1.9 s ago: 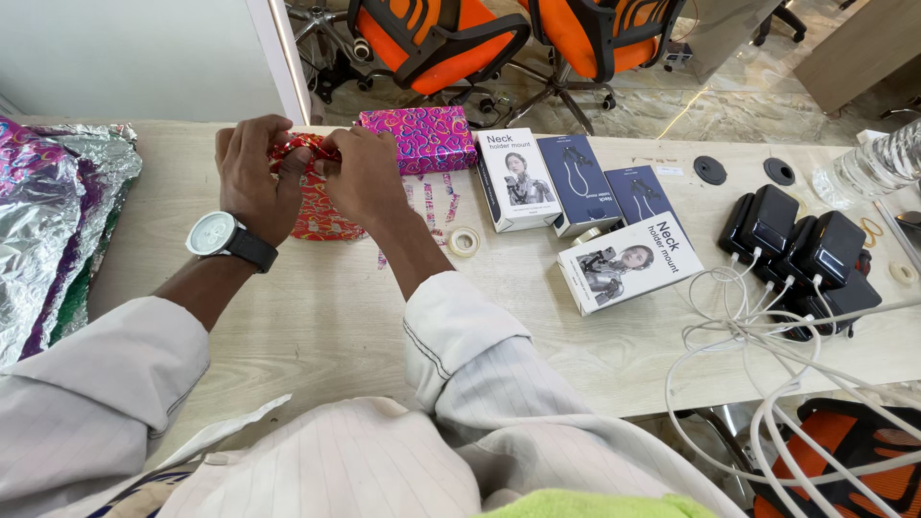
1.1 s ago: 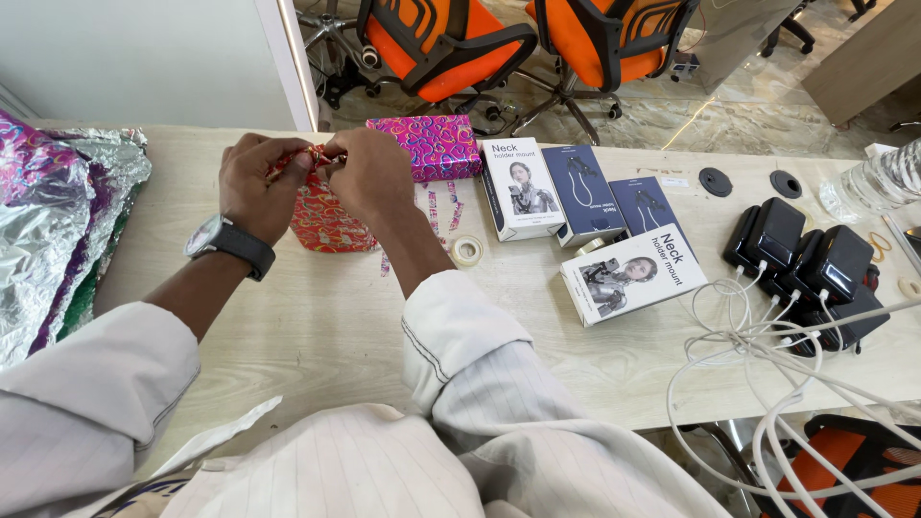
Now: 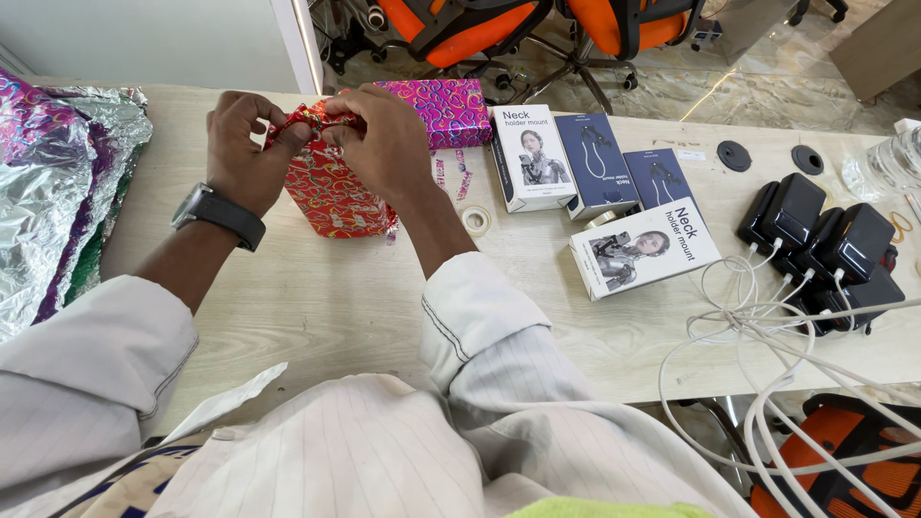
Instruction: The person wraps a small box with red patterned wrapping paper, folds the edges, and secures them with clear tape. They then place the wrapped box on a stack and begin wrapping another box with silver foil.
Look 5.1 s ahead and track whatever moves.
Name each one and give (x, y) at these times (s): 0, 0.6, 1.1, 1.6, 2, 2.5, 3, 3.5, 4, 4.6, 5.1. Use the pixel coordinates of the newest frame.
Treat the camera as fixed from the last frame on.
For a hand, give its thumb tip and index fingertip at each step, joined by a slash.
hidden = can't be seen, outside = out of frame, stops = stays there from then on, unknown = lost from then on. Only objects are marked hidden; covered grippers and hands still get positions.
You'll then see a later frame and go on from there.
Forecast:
box wrapped in red patterned paper: (330, 180) (327, 176) (328, 172) (331, 182) (337, 191) stops
left hand: (305, 132)/(281, 129) (277, 89)/(283, 109) (298, 117)/(265, 93) (290, 108)/(294, 114) (316, 140)/(305, 144) (311, 158)/(301, 158) (301, 152)/(290, 162) (298, 162)/(308, 160) (284, 138)/(286, 153) (289, 142)/(278, 141) (292, 135)/(283, 155)
right hand: (321, 134)/(328, 106) (326, 142)/(332, 112) (327, 136)/(333, 103) (329, 135)/(338, 112) (334, 138)/(341, 135) (328, 150)/(347, 154) (329, 175)/(350, 157) (353, 154)/(361, 156) (332, 143)/(358, 145) (338, 151)/(341, 134) (327, 134)/(338, 138)

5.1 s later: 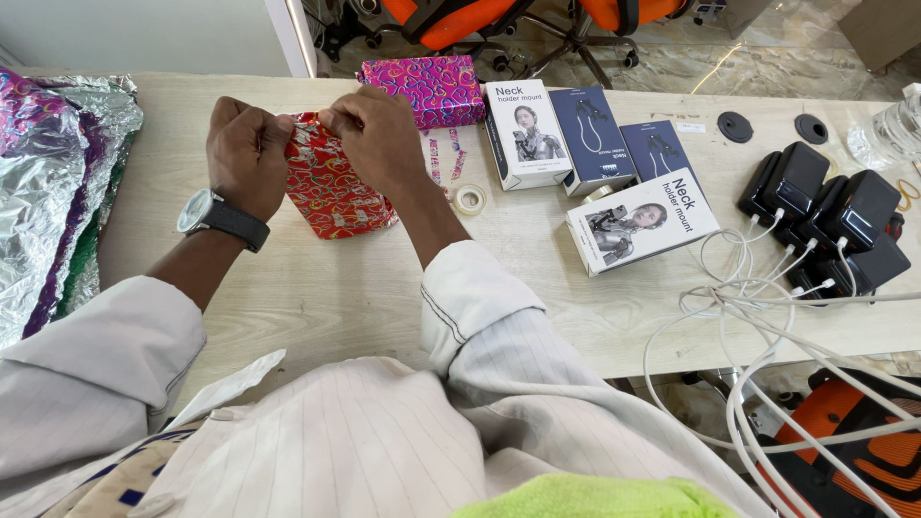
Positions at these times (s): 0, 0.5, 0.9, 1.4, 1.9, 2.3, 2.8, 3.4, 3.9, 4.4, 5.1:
box wrapped in red patterned paper: (334, 180) (331, 179) (330, 176) (332, 179) (324, 165) (324, 165) (345, 159) (342, 148) (347, 146) (349, 148) (350, 159)
roll of clear tape: (469, 199) (469, 199) (469, 199) (469, 199) (469, 199) (469, 199) (469, 199) (469, 199) (469, 199) (460, 179) (391, 158)
left hand: (286, 117)/(277, 137) (285, 117)/(279, 130) (283, 122)/(269, 100) (289, 127)/(296, 107) (305, 132)/(289, 104) (314, 150)/(312, 110) (323, 150)/(326, 118) (294, 145)/(309, 112) (297, 146)/(318, 108) (300, 146)/(321, 114) (315, 148)/(323, 117)
right hand: (320, 114)/(332, 118) (327, 112)/(347, 125) (336, 112)/(353, 113) (339, 116)/(343, 123) (319, 104)/(350, 108) (318, 133)/(305, 121) (353, 96)/(368, 107) (488, 183)/(489, 176) (491, 205)/(496, 191) (447, 185)/(454, 176) (371, 148)/(378, 125)

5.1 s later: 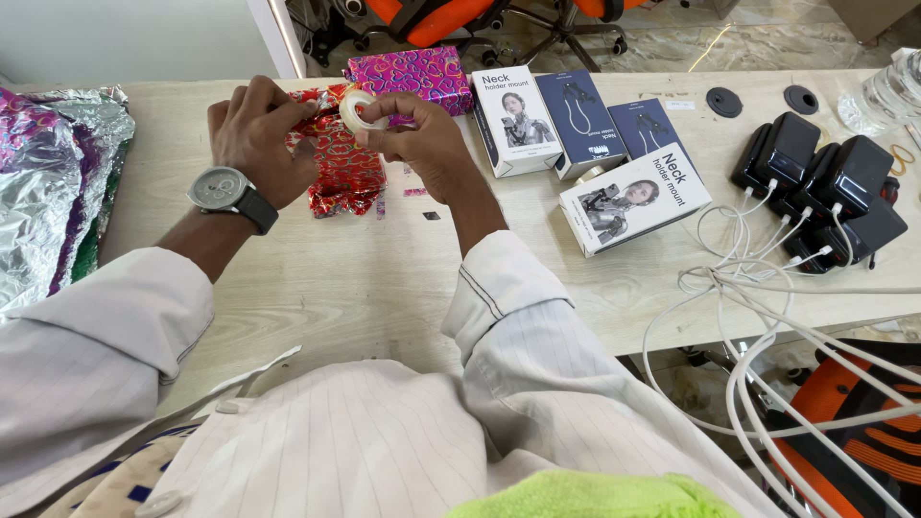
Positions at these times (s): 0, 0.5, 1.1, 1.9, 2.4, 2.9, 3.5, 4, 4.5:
roll of clear tape: (357, 111) (337, 118) (331, 108) (332, 102) (328, 100) (337, 115) (344, 100) (325, 92) (328, 103)
left hand: (306, 146)/(312, 115) (319, 140)/(317, 121) (299, 113)/(296, 87) (300, 99)/(304, 95) (291, 76)/(290, 70) (301, 97)/(292, 81) (297, 102)/(294, 73) (302, 96)/(305, 97) (311, 124)/(320, 111)
right hand: (360, 142)/(366, 119) (345, 132)/(352, 98) (343, 102)/(339, 83) (338, 94)/(335, 79) (320, 100)/(314, 86) (320, 100)/(326, 88) (328, 75)/(338, 62) (315, 71)/(325, 62) (324, 80)/(331, 76)

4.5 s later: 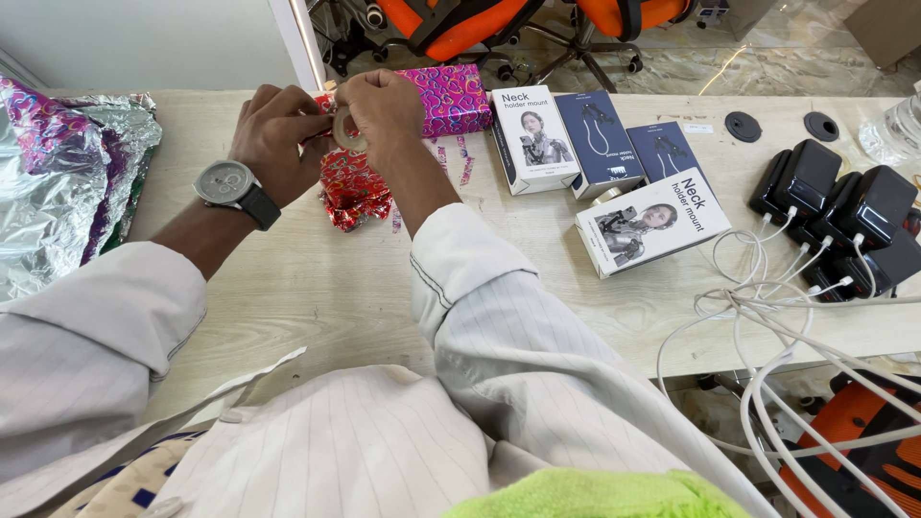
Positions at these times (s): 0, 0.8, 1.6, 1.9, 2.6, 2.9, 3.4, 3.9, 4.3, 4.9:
box wrapped in red patterned paper: (351, 170) (342, 179) (344, 185) (345, 184) (335, 176) (334, 174) (335, 157) (338, 150) (335, 162) (337, 159)
roll of clear tape: (350, 128) (351, 164) (353, 164) (350, 157) hidden hidden hidden (339, 157) stops
left hand: (326, 138)/(335, 126) (338, 172)/(337, 149) (344, 177)/(329, 140) (336, 167)/(323, 118) (336, 149)/(339, 119) (333, 142)/(335, 118) (326, 145)/(332, 115) (323, 127)/(327, 107) (332, 136)/(326, 115) (332, 138)/(332, 112)
right hand: (340, 94)/(346, 90) (343, 130)/(351, 130) (342, 126)/(360, 123) (340, 120)/(346, 120) (341, 146)/(336, 135) (332, 148)/(343, 147) (339, 174)/(337, 145) (327, 159)/(338, 131) (340, 151)/(343, 144) (336, 150)/(342, 155)

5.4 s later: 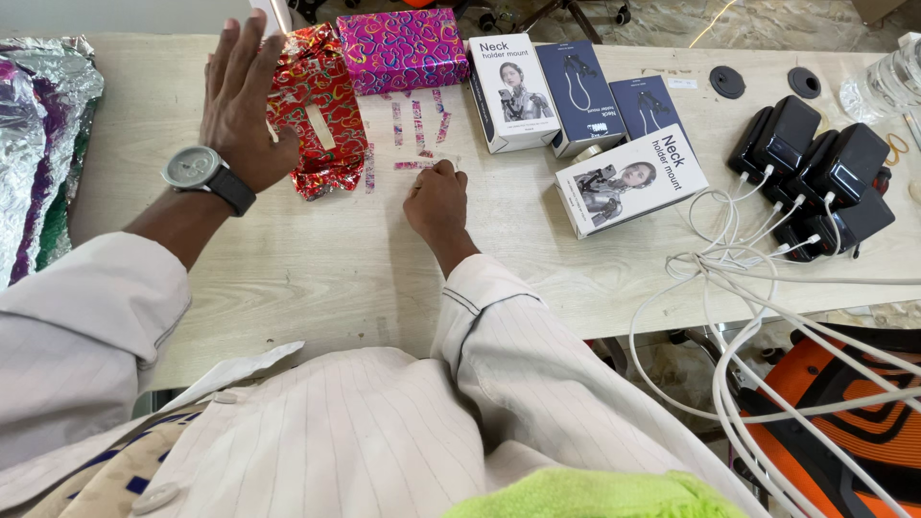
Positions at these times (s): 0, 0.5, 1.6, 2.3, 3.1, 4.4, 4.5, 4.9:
roll of clear tape: (319, 127) (319, 127) (316, 111) (323, 129) (320, 139) (311, 140) stops
small dark cutting blade: hidden hidden (359, 117) (344, 105) (337, 102) (325, 93) (325, 93) (325, 101)
left hand: (278, 125)/(277, 35) (354, 230)/(352, 208) (323, 150)/(315, 124) (325, 132)/(324, 145) (315, 114)/(313, 146) (310, 110)/(316, 134) (310, 111)/(315, 133) (306, 110)/(317, 126)
right hand: (417, 190)/(418, 183) (417, 199)/(408, 183) (345, 121)/(340, 103) (350, 111)/(340, 99) (334, 105)/(326, 96) (333, 95)/(325, 87) (333, 99)/(326, 95) (330, 105)/(327, 102)

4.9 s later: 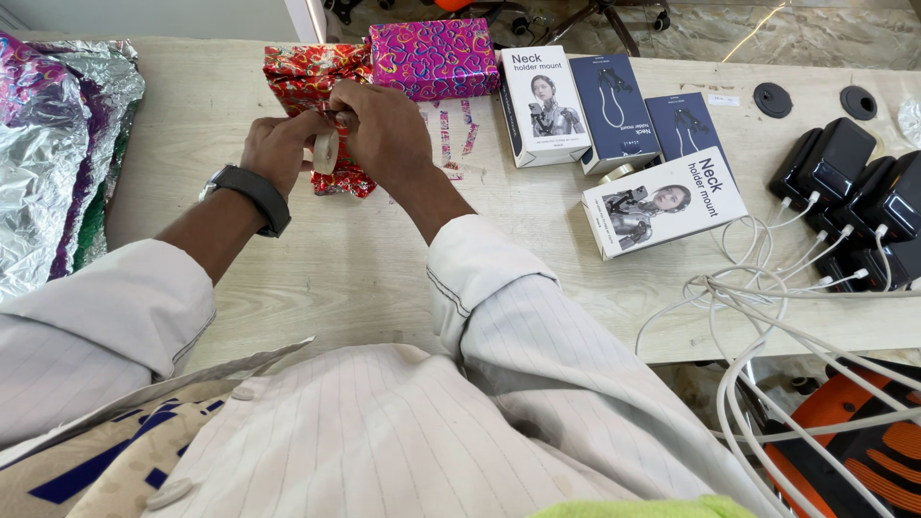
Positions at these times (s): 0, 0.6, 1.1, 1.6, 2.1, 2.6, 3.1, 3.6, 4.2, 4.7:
box wrapped in red patterned paper: (321, 104) (321, 104) (321, 104) (321, 104) (341, 83) (352, 142) (366, 185) (378, 199) (369, 194) (370, 197)
roll of clear tape: (325, 150) (326, 153) (318, 147) (317, 159) (318, 158) (327, 183) (359, 222) (359, 152) (410, 145) (430, 155)
small dark cutting blade: (334, 112) (334, 111) (334, 109) (363, 125) (387, 138) (406, 148) (453, 162) hidden hidden (445, 200)
left hand: (321, 116)/(332, 131) (325, 124)/(333, 138) (319, 116)/(326, 132) (320, 134)/(317, 154) (325, 135)/(322, 122) (343, 170)/(341, 179) (374, 197)/(375, 210) (337, 126)/(352, 147) (333, 157)/(320, 145) (344, 187)/(325, 124)
right hand: (345, 111)/(342, 109) (359, 141)/(357, 134) (351, 113)/(344, 107) (355, 88)/(353, 88) (367, 118)/(371, 118) (407, 154)/(408, 152) (446, 184)/(448, 184) (409, 145)/(400, 163) (414, 145)/(416, 148) (437, 160)/(452, 152)

